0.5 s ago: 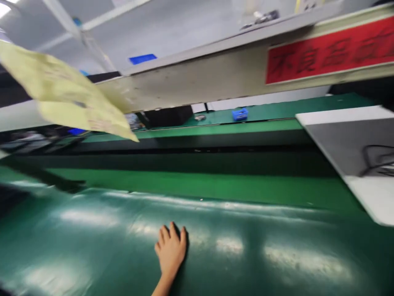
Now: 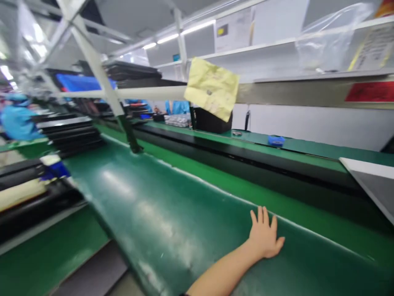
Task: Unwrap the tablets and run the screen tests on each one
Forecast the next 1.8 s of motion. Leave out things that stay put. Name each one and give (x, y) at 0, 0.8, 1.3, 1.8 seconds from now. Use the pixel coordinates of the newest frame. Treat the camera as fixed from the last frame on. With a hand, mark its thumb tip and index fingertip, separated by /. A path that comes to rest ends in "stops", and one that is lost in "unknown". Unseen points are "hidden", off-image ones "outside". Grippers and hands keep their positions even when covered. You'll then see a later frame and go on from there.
left hand: (287, 241)/(275, 217) (275, 228)/(273, 219) (277, 206)/(267, 193) (277, 188)/(268, 184)

